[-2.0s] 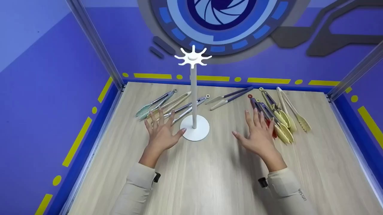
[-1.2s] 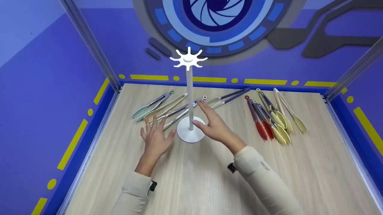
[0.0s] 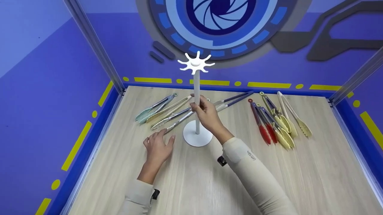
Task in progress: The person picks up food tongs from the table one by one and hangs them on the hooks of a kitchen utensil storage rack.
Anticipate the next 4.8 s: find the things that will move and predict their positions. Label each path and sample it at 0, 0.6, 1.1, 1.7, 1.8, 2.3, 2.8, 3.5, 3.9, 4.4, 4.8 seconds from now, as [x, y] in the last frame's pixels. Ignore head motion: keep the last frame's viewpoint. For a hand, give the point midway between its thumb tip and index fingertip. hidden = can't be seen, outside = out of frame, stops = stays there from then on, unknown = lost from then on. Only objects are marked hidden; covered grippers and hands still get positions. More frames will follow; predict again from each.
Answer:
white utensil rack with hooks: [197, 100] [218, 102] [233, 104] stops
left hand: [173, 135] [172, 136] [174, 140] [175, 142] [175, 142] [176, 141] [177, 140] [178, 142] [180, 142] [186, 133] [185, 123]
right hand: [193, 102] [212, 104] [228, 105] [229, 106] [232, 104] [252, 76] [243, 72] stops

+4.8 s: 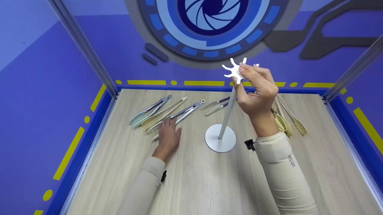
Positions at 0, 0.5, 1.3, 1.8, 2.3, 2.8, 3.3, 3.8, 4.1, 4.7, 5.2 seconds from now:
steel tongs with white tips: [177, 118] [179, 117] [179, 117] [178, 117] [179, 118] [178, 116] [177, 109] [180, 100] [188, 97] [196, 96] [201, 96]
left hand: [181, 125] [181, 117] [184, 117] [184, 117] [185, 118] [183, 117] [179, 112] [181, 106] [188, 104] [194, 104] [199, 105]

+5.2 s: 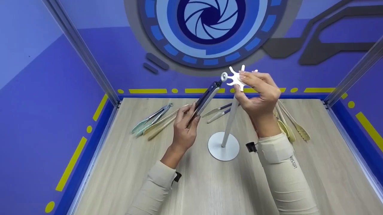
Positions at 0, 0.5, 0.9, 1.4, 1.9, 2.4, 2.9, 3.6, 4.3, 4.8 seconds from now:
white utensil rack with hooks: [232, 115] [232, 115] [232, 115] [231, 115] [230, 115] [230, 115] [229, 115] [226, 114] [224, 113] [223, 112]
steel tongs with white tips: [201, 105] [202, 104] [205, 106] [210, 109] [210, 109] [212, 109] [213, 108] [213, 107] [217, 104] [217, 104]
left hand: [199, 113] [200, 112] [204, 113] [211, 116] [212, 114] [213, 114] [214, 114] [215, 114] [211, 116] [199, 121]
right hand: [241, 83] [241, 83] [241, 83] [236, 85] [238, 81] [237, 82] [233, 80] [231, 78] [232, 75] [231, 74]

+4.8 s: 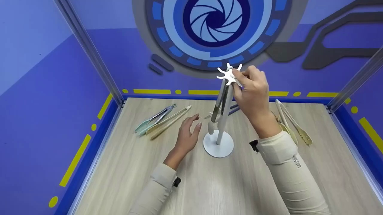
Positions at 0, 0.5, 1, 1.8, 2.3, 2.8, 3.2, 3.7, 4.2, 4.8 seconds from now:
cream plastic tongs: [169, 121] [169, 121] [169, 120] [169, 120] [172, 125] [172, 125] [172, 124] [170, 123] [171, 122] [175, 116]
left hand: [202, 121] [185, 124] [179, 121] [179, 125] [178, 128] [178, 128] [178, 129] [176, 127] [176, 126] [178, 123]

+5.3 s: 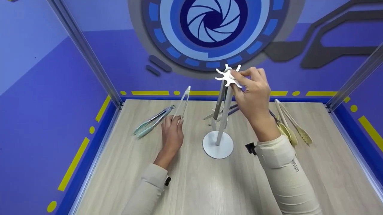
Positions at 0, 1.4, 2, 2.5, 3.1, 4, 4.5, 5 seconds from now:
cream plastic tongs: [179, 111] [198, 96] [203, 92] [204, 93] [206, 95] [212, 96] stops
left hand: [184, 121] [203, 107] [206, 104] [209, 105] [210, 107] [216, 110] stops

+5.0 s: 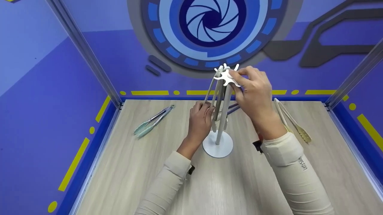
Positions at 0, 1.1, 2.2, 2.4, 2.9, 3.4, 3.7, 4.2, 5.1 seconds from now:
left hand: [216, 109] [211, 114] [186, 132] [176, 131] [161, 125] stops

